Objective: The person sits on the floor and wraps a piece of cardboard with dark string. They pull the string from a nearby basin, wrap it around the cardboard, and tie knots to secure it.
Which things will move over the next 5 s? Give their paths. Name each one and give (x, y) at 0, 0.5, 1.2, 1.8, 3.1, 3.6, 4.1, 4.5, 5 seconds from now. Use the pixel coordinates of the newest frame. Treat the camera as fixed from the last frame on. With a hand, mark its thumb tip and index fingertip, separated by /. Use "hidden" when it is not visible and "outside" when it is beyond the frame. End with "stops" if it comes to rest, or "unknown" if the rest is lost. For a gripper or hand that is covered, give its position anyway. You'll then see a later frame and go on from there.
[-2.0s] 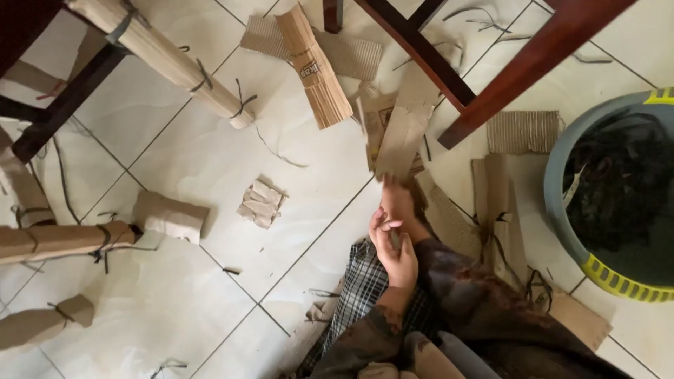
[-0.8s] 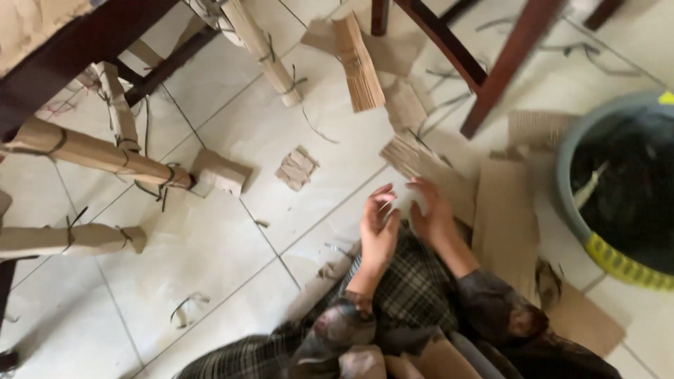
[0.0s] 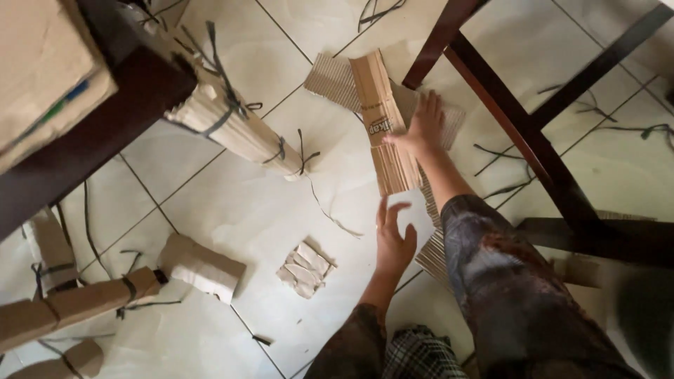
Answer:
dark wooden chair with cardboard-covered seat: (558, 126) (558, 126) (558, 126) (558, 126) outside outside (651, 179) (628, 271) (598, 332)
printed brown cardboard strip: (383, 124) (378, 175) (402, 247) outside outside stops
grey-brown corrugated cardboard strip: (353, 89) (399, 155) (429, 267) (524, 323) hidden hidden hidden hidden hidden
left hand: (408, 226)/(409, 208) (406, 228)/(408, 218) (442, 314)/(416, 273) outside (543, 285)/(523, 256) (483, 345)/(467, 317) (433, 374)/(414, 347) outside outside
right hand: (383, 144)/(423, 95) (411, 202)/(426, 174) (423, 260)/(432, 248) (578, 364)/(613, 336) (571, 288)/(543, 274) (468, 336)/(497, 315) outside/(460, 365) outside outside

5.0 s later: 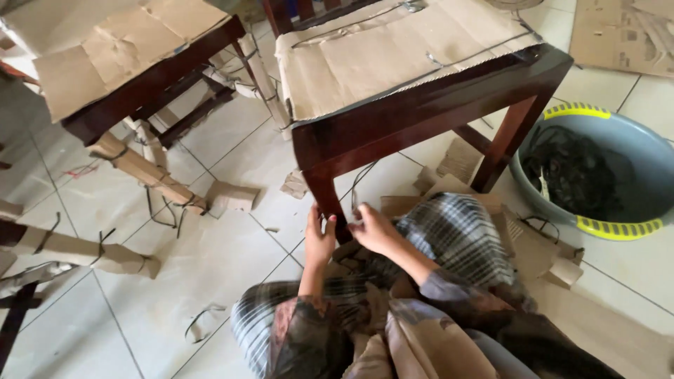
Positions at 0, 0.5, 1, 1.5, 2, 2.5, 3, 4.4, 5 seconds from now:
dark wooden chair with cardboard-covered seat: (411, 89) (409, 89) (403, 88) (384, 77) (356, 84) (321, 96) (269, 123) (274, 149) (248, 213)
left hand: (333, 215)/(318, 199) (321, 212)/(304, 204) (316, 213)/(303, 200) (291, 203)/(277, 195) (264, 219)/(257, 213) (248, 236)/(245, 231) (223, 272)/(212, 270) (212, 277)/(206, 283) (349, 328)/(329, 318)
right hand: (348, 226)/(355, 215) (493, 136)/(532, 122) (493, 131)/(512, 127) (480, 124)/(498, 116) (460, 135)/(477, 131) (424, 144)/(443, 137) (382, 151)/(399, 145) (366, 189)/(394, 170) (365, 297)/(359, 283)

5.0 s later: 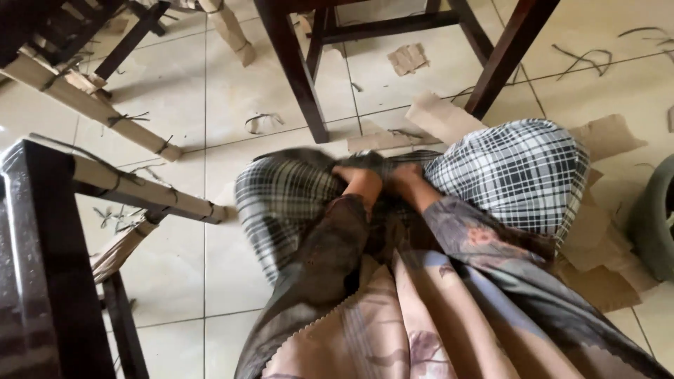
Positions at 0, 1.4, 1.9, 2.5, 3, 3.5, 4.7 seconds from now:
plain cardboard piece with jagged edge: (445, 119) (445, 119) (429, 119) (358, 84) (292, 68) (292, 58) (390, 39)
narrow torn cardboard strip: (388, 138) (371, 117) (378, 145) stops
left hand: (370, 191)/(358, 176) (384, 178)/(377, 175) (382, 183)/(377, 179) (359, 117)/(355, 108) (290, 95)/(282, 89) (307, 97)/(269, 85) (509, 149)/(517, 148)
right hand: (397, 186)/(400, 173) (389, 127)/(395, 122) (432, 134)/(440, 112) (374, 97)/(378, 85) (327, 104)/(324, 97) (338, 113)/(339, 91) (545, 155)/(549, 144)

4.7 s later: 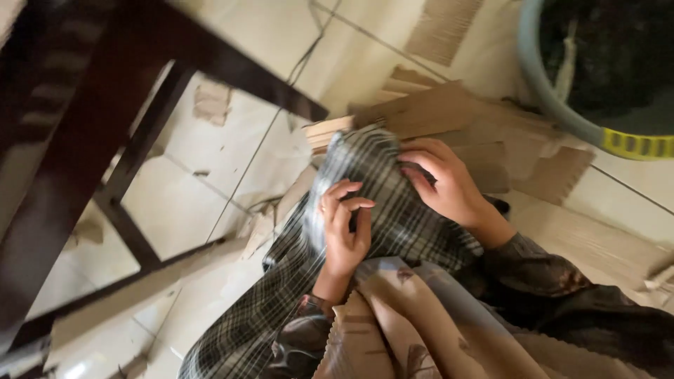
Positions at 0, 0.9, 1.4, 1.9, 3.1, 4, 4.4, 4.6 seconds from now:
grey basin with yellow handles: (606, 63) (606, 63) (597, 59) (561, 20) (416, 32) (412, 33) (410, 19) (410, 19)
metal scissors: (568, 61) (568, 61) (568, 61) (568, 61) (568, 61) (391, 67) (369, 91) (339, 115)
tangled bunch of dark strings: (611, 47) (611, 47) (611, 47) (611, 47) (611, 47) (378, 60) (374, 58) (356, 76)
left hand: (366, 204)/(370, 206) (490, 137)/(497, 121) (543, 123)/(516, 97) (497, 147)/(477, 121) (379, 103)/(382, 79) (388, 107)/(384, 104) (336, 104)/(346, 95) (334, 114)/(338, 106)
right hand: (404, 167)/(397, 156) (549, 121)/(530, 119) (599, 119)/(590, 123) (548, 136)/(556, 133) (393, 107)/(407, 109) (387, 45)/(382, 41) (356, 105)/(346, 100) (331, 146)/(321, 147)

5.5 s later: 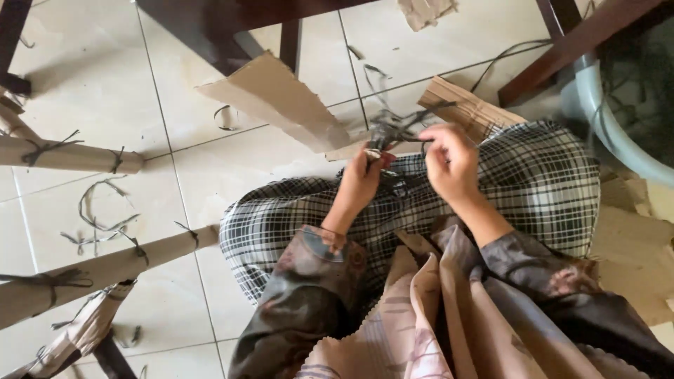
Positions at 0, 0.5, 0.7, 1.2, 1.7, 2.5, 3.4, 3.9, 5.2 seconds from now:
tangled bunch of dark strings: (392, 126) (413, 127) (373, 142) stops
single length of dark string: hidden (463, 81) (404, 129) (346, 138) (391, 62) (419, 53) (249, 54) (239, 74) (236, 90)
left hand: (382, 159)/(389, 150) (416, 172)/(389, 128) (394, 152)/(387, 118) (306, 136)/(314, 135) (239, 137)/(231, 127) (237, 133)/(222, 124) (198, 92)/(203, 63) (215, 98)/(243, 100) (220, 119)/(215, 105)
right hand: (432, 144)/(418, 138) (441, 97)/(433, 107) (409, 126)/(404, 134) (388, 139)/(383, 136) (455, 98)/(456, 96) (464, 90)/(463, 83) (326, 56)/(337, 66) (324, 65)/(335, 65) (260, 97)/(310, 77)

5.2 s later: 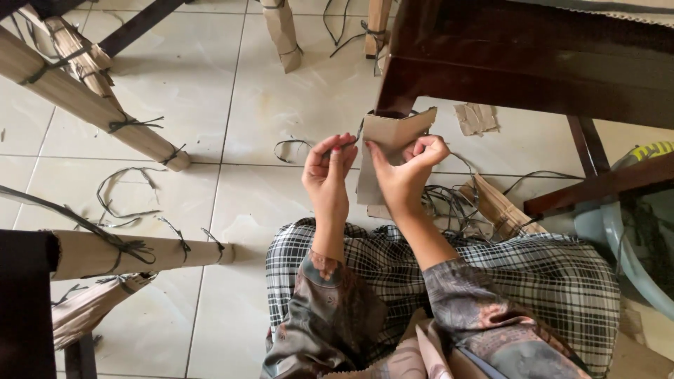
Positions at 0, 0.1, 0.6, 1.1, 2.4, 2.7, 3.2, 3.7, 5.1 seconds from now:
single length of dark string: (358, 132) (353, 129) (375, 142) (388, 149) (392, 159) (393, 153) (376, 139) (381, 143) (386, 144)
plain cardboard piece with jagged edge: (390, 145) (387, 143) (387, 131) stops
left hand: (336, 149)/(338, 137) (325, 147)/(325, 137) (390, 166)/(409, 171) (376, 148)/(382, 146) (395, 146)/(399, 148) (391, 146)/(399, 146) (381, 141)/(360, 117) (386, 148)/(382, 145) (365, 151)/(369, 155)
right hand: (371, 143)/(421, 142) (365, 142)/(416, 145) (371, 143)/(388, 147) (392, 149)/(387, 157) (381, 173)/(381, 170) (399, 153)/(398, 150) (400, 147)/(393, 148) (393, 144)/(389, 147) (414, 119)/(413, 130)

